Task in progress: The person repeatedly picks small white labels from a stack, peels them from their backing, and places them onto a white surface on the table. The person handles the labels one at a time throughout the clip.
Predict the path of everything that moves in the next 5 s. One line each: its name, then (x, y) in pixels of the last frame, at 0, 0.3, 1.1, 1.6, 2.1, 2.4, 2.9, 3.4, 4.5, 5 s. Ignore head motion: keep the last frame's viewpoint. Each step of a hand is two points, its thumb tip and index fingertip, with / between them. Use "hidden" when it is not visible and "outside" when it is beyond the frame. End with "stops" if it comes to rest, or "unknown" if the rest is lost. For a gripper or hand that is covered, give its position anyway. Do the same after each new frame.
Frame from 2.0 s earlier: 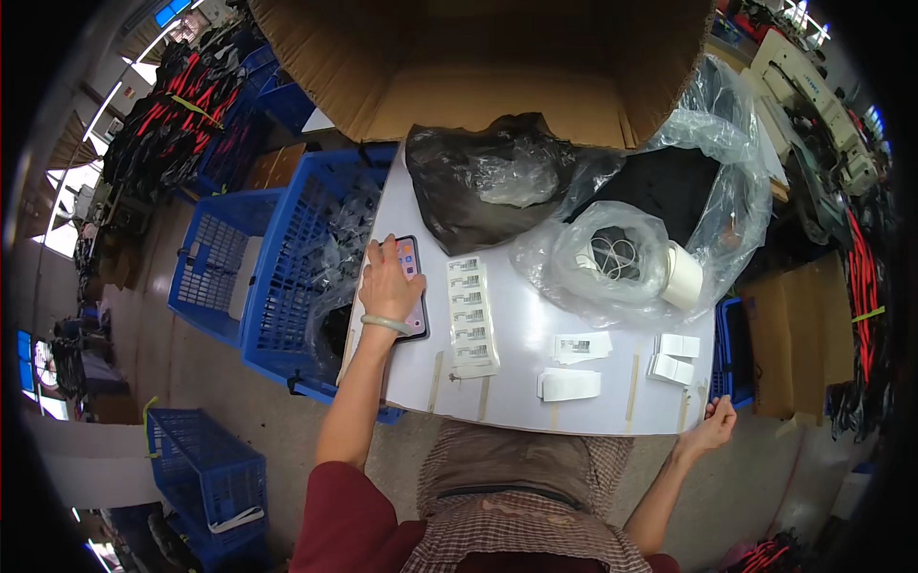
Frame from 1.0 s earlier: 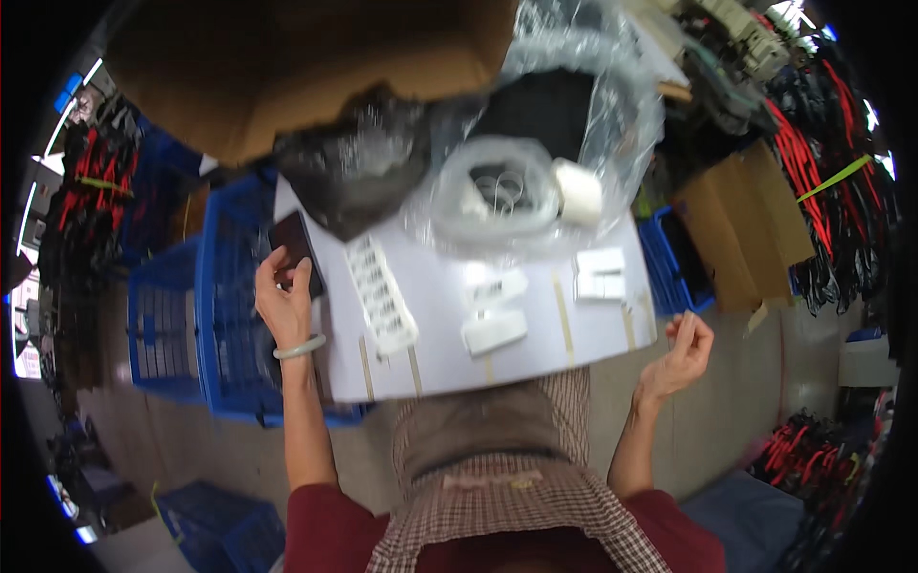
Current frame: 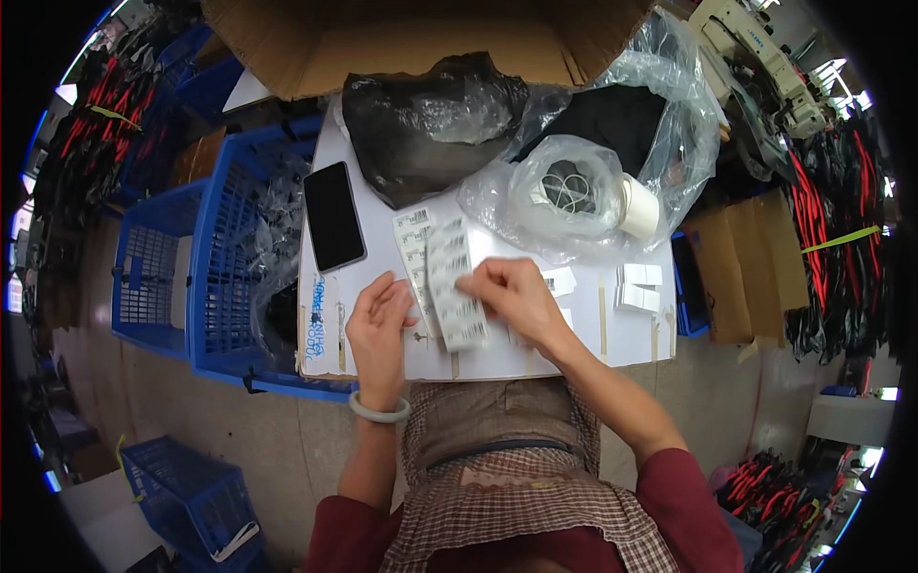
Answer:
barcode label strip: (455, 285) (470, 369) (524, 409) (520, 402) (505, 405) (481, 374) (490, 361) (483, 394) (486, 388) (455, 334)
barcode sticker: hidden (479, 336) (545, 396) (540, 376) (568, 349) (519, 300) (534, 291) (530, 334) (531, 327) (528, 290)
white paper tag: (549, 323) (549, 323) (549, 323) (549, 323) (549, 323) (549, 323) (549, 323) (549, 323) (533, 324) (529, 290)
left hand: (407, 293)/(406, 277) (495, 341)/(499, 341) (533, 404)/(532, 398) (533, 383)/(531, 368) (525, 387)/(517, 375) (507, 371)/(494, 360) (521, 350)/(503, 339) (510, 338)/(498, 350) (524, 325)/(501, 344) (508, 292)/(487, 300)
right hand: (462, 282)/(471, 301) (536, 322)/(532, 327) (545, 382)/(544, 397) (559, 382)/(566, 371) (576, 366)/(586, 345) (553, 346)/(539, 304) (556, 335)/(555, 294) (548, 331)/(552, 333) (547, 323)/(551, 327) (547, 280)/(567, 274)

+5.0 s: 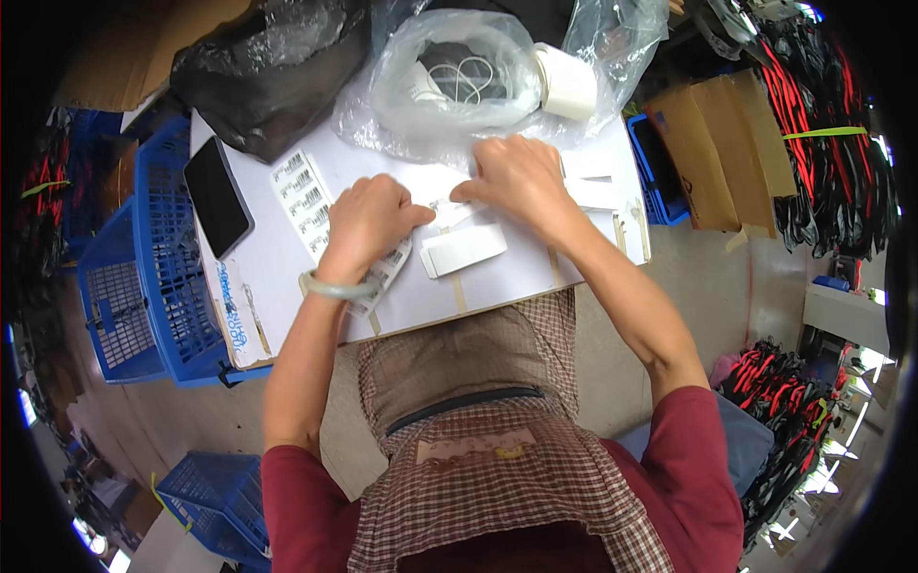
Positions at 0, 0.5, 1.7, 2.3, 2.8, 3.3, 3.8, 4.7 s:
barcode label strip: (382, 276) (432, 331) (412, 328) (405, 321) (394, 268) (429, 313) (402, 324) (387, 298)
barcode sticker: hidden (428, 281) (454, 256) (457, 240) (454, 221) (451, 202) (451, 202) hidden
white paper tag: (465, 249) (465, 249) (465, 249) (456, 240) (457, 220) (457, 200) (457, 200) hidden
barcode sticker: hidden hidden hidden hidden hidden (426, 278) (460, 255) (459, 211)
white paper tag: hidden hidden hidden hidden (451, 251) (451, 251) (451, 251) (461, 211)
left hand: (422, 216)/(399, 231) (430, 298)/(429, 265) (428, 274)/(430, 292) (427, 245)/(413, 283) (413, 203)/(417, 221) (418, 299)/(409, 285) (421, 274)/(418, 292) (425, 223)/(399, 252)
right hand: (465, 191)/(489, 180) (447, 297)/(447, 269) (476, 250)/(484, 251) (478, 226)/(487, 226) (432, 228)/(449, 213) (462, 262)/(464, 252) (477, 246)/(486, 250) (477, 203)/(489, 201)

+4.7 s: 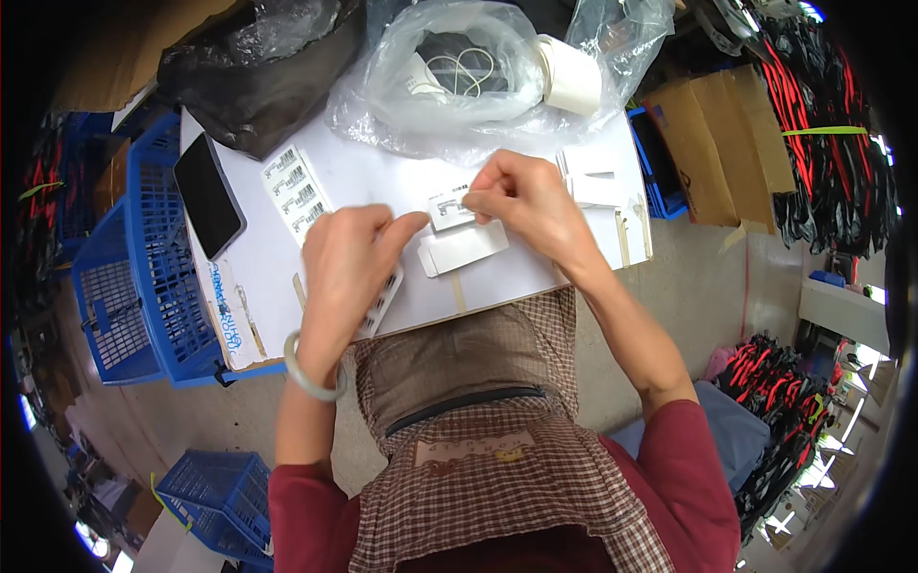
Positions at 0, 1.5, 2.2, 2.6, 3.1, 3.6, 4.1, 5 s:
barcode label strip: (382, 301) (402, 315) (400, 311) (400, 265) (413, 298) (407, 307) (406, 310) (397, 251)
barcode sticker: hidden (451, 255) (456, 238) (445, 206) (449, 200) (449, 200) (449, 200) hidden
white paper tag: (466, 249) (466, 249) (456, 236) (446, 206) (456, 197) (456, 197) (456, 197) hidden
barcode sticker: hidden hidden hidden hidden (406, 279) (468, 251) (453, 253) (452, 198)
white paper tag: hidden hidden hidden (452, 250) (452, 250) (452, 250) (452, 250) (456, 199)
left hand: (419, 222)/(393, 252) (415, 270)/(410, 286) (426, 243)/(408, 271) (424, 214)/(399, 236) (417, 284)/(421, 275) (417, 282)/(420, 288) (424, 266)/(414, 288) (425, 213)/(400, 231)
right hand: (473, 200)/(485, 198) (472, 248)/(482, 248) (475, 224)/(485, 227) (459, 192)/(489, 180) (442, 278)/(447, 265) (484, 244)/(493, 242) (469, 245)/(481, 246) (473, 176)/(497, 169)

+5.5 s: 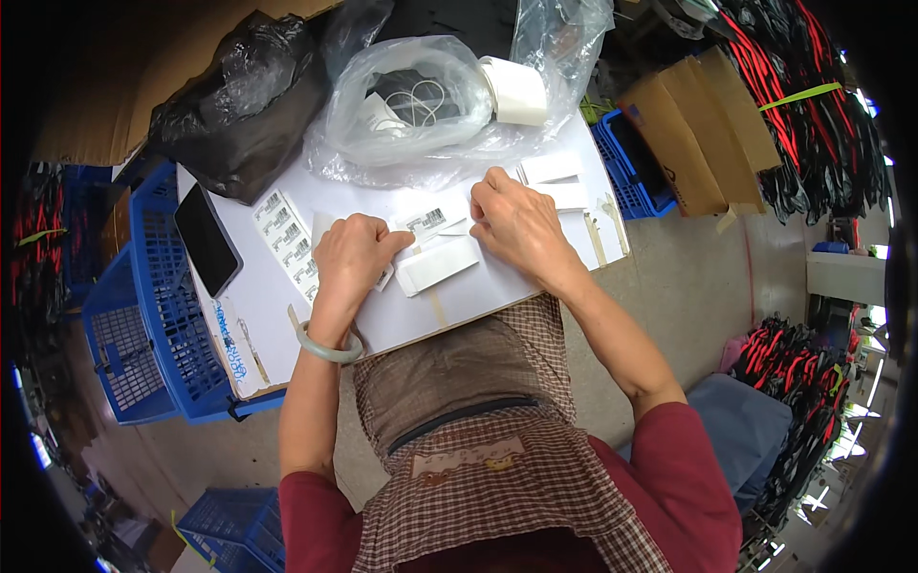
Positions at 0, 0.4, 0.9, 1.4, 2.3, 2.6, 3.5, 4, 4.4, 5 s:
barcode label strip: (383, 275) (387, 276) (385, 280) (389, 318) (408, 331) (396, 319) (345, 299) stops
barcode sticker: hidden hidden hidden (387, 319) (400, 235) (397, 233) (395, 241) (400, 240) (422, 213) (429, 238)
left hand: (406, 238)/(382, 259) (407, 238)/(387, 258) (402, 232)/(385, 260) (376, 285)/(391, 254) (404, 315)/(411, 312) (417, 308)/(413, 302) (425, 296)/(402, 291) (426, 297)/(405, 292) (432, 299)/(407, 292) (418, 296)/(402, 307)
right hand: (480, 225)/(487, 212) (488, 221)/(489, 214) (448, 266)/(451, 256) (408, 315)/(400, 288) (463, 276)/(421, 235) (464, 270)/(418, 231) (464, 269)/(418, 238) (466, 272)/(424, 237) (477, 279)/(449, 218) (469, 270)/(452, 229)

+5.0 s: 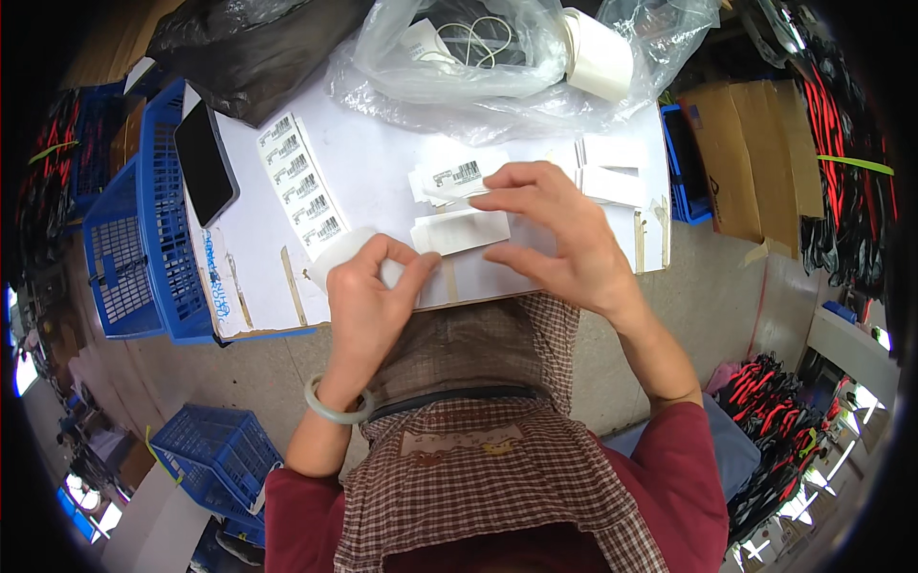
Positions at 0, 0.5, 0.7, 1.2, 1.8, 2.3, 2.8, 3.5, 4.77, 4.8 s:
barcode label strip: (344, 255) (350, 245) (347, 243) (342, 227) (460, 183) (635, 73) hidden hidden hidden hidden
barcode label strip: (303, 191) (303, 191) (303, 191) (303, 191) (303, 191) (303, 191) (294, 192) (387, 326) (392, 297) (392, 302)
barcode sticker: (459, 202) (455, 237) (455, 237) (455, 213) (452, 194) (451, 179) stops
white paper tag: (462, 231) (462, 231) (462, 231) (455, 213) (458, 193) (460, 178) stops
barcode sticker: hidden hidden hidden hidden hidden hidden hidden (385, 289) (467, 241) (462, 239)
left hand: (431, 261)/(410, 270) (428, 241)/(419, 256) (429, 241)/(422, 259) (425, 214)/(403, 246) (489, 262)/(490, 243) (298, 231)/(273, 211) (284, 262)/(288, 255) (408, 294)/(414, 294) (409, 272)/(413, 272) (409, 267)/(415, 271)
right hand: (496, 247)/(488, 196) (473, 226)/(482, 224) (478, 227)/(487, 227) (477, 202)/(487, 200) (498, 189)/(492, 189) (619, 71)/(644, 61) (328, 230)/(318, 217) (414, 264)/(422, 249) (496, 238)/(503, 236) (491, 237)/(498, 237)

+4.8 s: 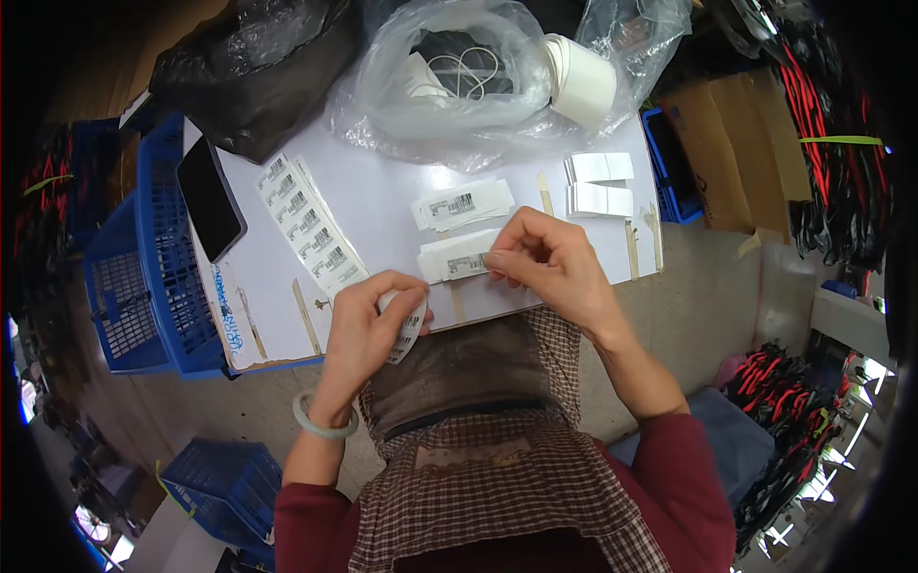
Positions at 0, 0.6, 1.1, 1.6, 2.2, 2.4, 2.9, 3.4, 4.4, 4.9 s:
barcode label strip: (404, 327) (405, 334) (409, 336) (389, 295) (411, 341) (394, 330) (409, 329) (408, 332) (363, 288) (420, 288)
barcode sticker: (468, 264) (460, 260) (463, 258) (452, 206) (452, 206) (452, 206) (452, 206) (452, 206) hidden hidden
white paper tag: (459, 254) (459, 254) (459, 255) (460, 206) (460, 206) (460, 206) (460, 206) (460, 206) hidden hidden
barcode sticker: hidden hidden hidden hidden (477, 251) (481, 253) (463, 259) (462, 258) (454, 209) (454, 209)
white paper tag: hidden hidden hidden (461, 257) (461, 257) (461, 257) (461, 257) (460, 256) (462, 206) (462, 206)
left hand: (418, 292)/(423, 296) (436, 268)/(424, 288) (449, 256)/(427, 286) (425, 217)/(420, 240) (418, 314)/(413, 308) (416, 291)/(415, 295) (437, 267)/(427, 285) (448, 266)/(429, 285) (430, 302)/(397, 289) (446, 289)/(418, 274)
right hand: (494, 259)/(500, 258) (485, 254)/(497, 254) (483, 250)/(494, 248) (450, 217)/(468, 201) (499, 254)/(506, 247) (505, 244)/(512, 246) (482, 246)/(492, 248) (476, 245)/(489, 243) (497, 285)/(479, 226) (497, 269)/(462, 216)

